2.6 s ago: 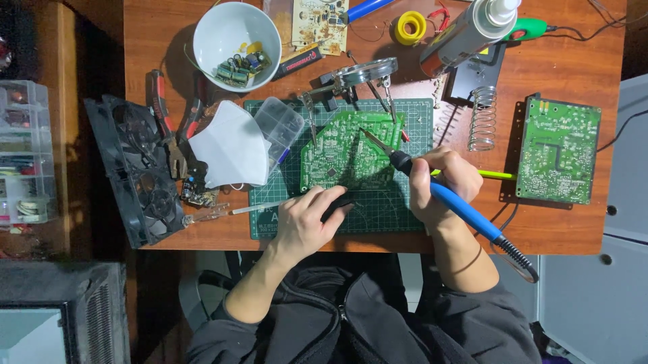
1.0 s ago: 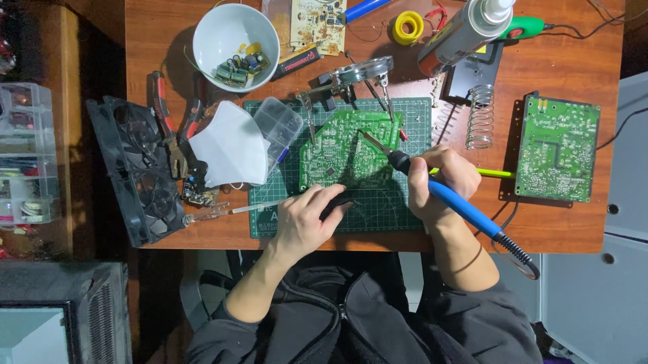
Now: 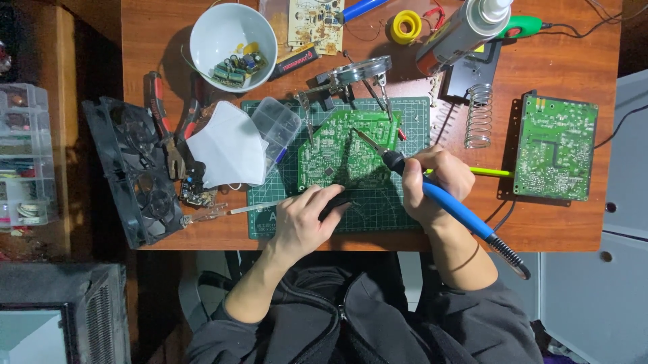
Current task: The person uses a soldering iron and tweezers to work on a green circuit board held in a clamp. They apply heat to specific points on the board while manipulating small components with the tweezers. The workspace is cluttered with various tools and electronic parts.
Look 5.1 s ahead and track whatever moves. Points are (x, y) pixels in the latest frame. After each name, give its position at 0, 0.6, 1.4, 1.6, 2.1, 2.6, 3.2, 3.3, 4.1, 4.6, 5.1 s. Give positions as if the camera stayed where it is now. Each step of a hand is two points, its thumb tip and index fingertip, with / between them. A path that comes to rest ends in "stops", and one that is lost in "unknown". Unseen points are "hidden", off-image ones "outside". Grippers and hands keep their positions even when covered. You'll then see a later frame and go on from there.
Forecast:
blue soldering iron: (433, 191) (433, 191) (436, 188) (435, 188) (435, 188) (437, 189) (437, 189) (436, 188) (439, 190) (446, 188) (432, 198)
right hand: (411, 156)/(408, 169) (409, 156)/(408, 169) (415, 153)/(413, 166) (413, 153)/(411, 166) (414, 153)/(413, 167) (416, 154)/(412, 165) (416, 154)/(413, 164) (415, 154)/(412, 165) (419, 156)/(414, 166) (424, 155)/(420, 163) (406, 166)/(406, 176)

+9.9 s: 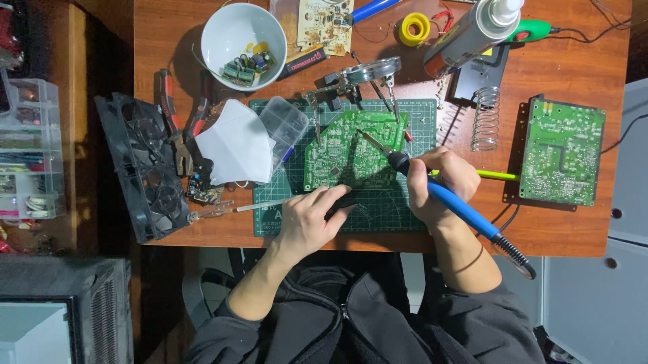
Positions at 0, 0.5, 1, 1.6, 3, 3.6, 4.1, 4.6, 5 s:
blue soldering iron: (438, 191) (441, 195) (437, 210) (415, 214) (442, 202) (426, 200) (415, 196) stops
right hand: (415, 157)/(414, 171) (419, 161)/(418, 174) (400, 181)/(402, 190) (387, 187)/(385, 190) (428, 170)/(420, 171) (398, 169)/(393, 171) (390, 169)/(386, 170) stops

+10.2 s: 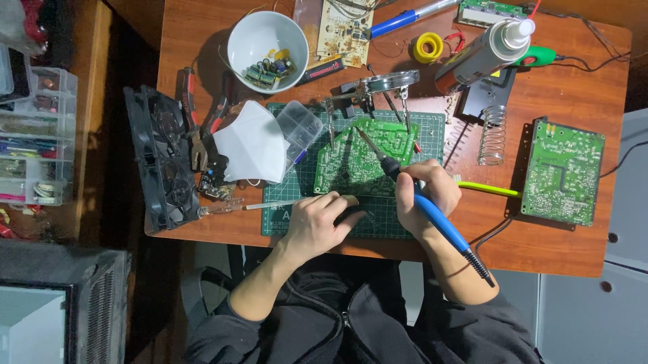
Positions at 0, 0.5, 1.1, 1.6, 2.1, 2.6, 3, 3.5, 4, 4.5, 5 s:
right hand: (403, 172)/(399, 172) (403, 170)/(398, 172) (406, 170)/(402, 175) (406, 172)/(402, 177) (406, 171)/(402, 174) (406, 171)/(403, 177) (404, 170)/(401, 175) (403, 174)/(400, 179) (408, 181)/(405, 182) (413, 175)/(411, 178) (410, 173)/(407, 177)

